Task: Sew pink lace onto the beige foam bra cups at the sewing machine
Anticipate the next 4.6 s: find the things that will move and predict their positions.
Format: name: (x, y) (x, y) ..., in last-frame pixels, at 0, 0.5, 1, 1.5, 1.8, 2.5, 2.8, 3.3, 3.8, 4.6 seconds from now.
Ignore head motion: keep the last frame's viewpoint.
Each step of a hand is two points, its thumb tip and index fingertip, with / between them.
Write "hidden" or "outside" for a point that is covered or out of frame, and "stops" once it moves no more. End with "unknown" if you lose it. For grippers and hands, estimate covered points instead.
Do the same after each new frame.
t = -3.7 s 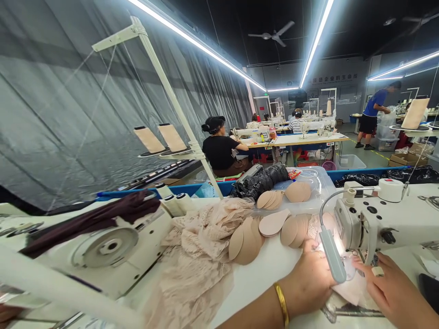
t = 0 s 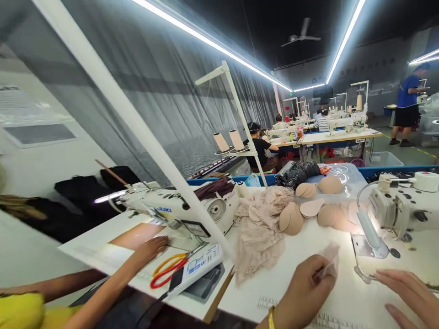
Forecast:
beige foam bra cup with pink lace: (329, 262) (348, 288) (355, 315) (362, 317) (357, 315) (376, 328) (378, 318) (372, 309) (372, 312) (370, 316)
dark metal scissors: hidden outside outside outside outside (419, 305) (410, 295) (393, 287) (389, 287) (384, 282)
left hand: (332, 284)/(329, 284) (318, 271)/(311, 254) (349, 298)/(351, 287) (357, 302)/(345, 276) (355, 295)/(356, 301) (367, 300)/(370, 303) (362, 288)/(366, 291) (363, 283)/(366, 289) (362, 282)/(364, 288) (363, 290)/(367, 293)

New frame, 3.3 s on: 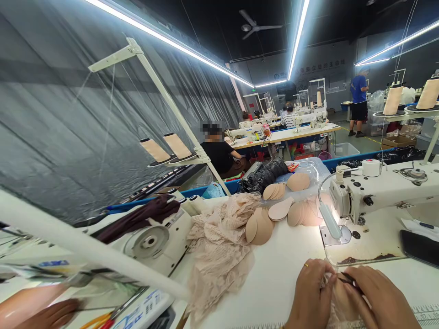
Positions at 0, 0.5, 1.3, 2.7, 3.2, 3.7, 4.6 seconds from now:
dark metal scissors: (351, 281) (348, 280) (343, 279) (341, 278) (342, 274) (356, 281) (344, 279)
left hand: (332, 275)/(335, 279) (331, 275)/(333, 279) (333, 282)/(336, 283) (329, 280)/(333, 283) (333, 287)/(337, 287) (326, 277)/(331, 280) (325, 278)/(330, 282)

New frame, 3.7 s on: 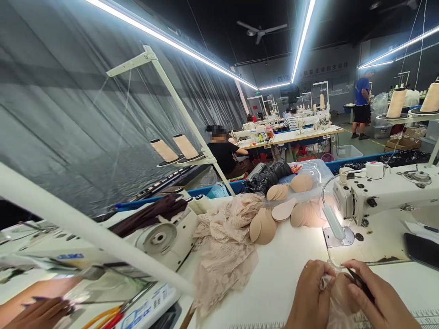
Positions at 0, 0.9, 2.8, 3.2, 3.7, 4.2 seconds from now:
beige foam bra cup with pink lace: (342, 297) (339, 300) (320, 308) (318, 315) (322, 316) (296, 318)
dark metal scissors: (359, 281) (347, 280) (389, 264) stops
left hand: (329, 278)/(334, 280) (329, 278)/(334, 283) (311, 289)/(312, 275) (301, 291)/(304, 286) (303, 288)/(306, 287) (283, 282)/(283, 279)

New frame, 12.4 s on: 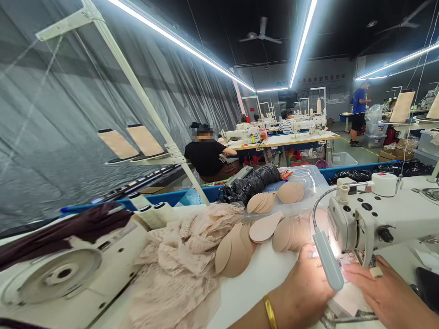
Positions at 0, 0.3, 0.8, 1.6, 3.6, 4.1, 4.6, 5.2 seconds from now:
beige foam bra cup with pink lace: (346, 285) (345, 285) (346, 284) (346, 281) (331, 265) (321, 239) (308, 223) (292, 265)
left hand: (329, 288)/(335, 291) (336, 286)/(342, 287) (338, 287)/(343, 283) (343, 283)/(347, 280) (339, 292)/(339, 294) (330, 274)/(325, 280) (314, 196)/(312, 206) (344, 286)/(345, 295)
right hand: (369, 282)/(342, 274) (370, 281)/(342, 270) (367, 278)/(348, 268) (364, 275)/(352, 266) (361, 290)/(353, 298) (358, 283)/(343, 280) (358, 283)/(353, 288) (358, 281)/(349, 289)

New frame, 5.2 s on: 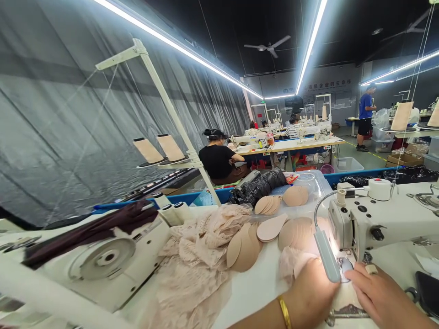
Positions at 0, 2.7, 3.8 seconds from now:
beige foam bra cup with pink lace: (295, 263) outside outside
left hand: (343, 284)/(344, 293) outside (221, 312)/(229, 280)

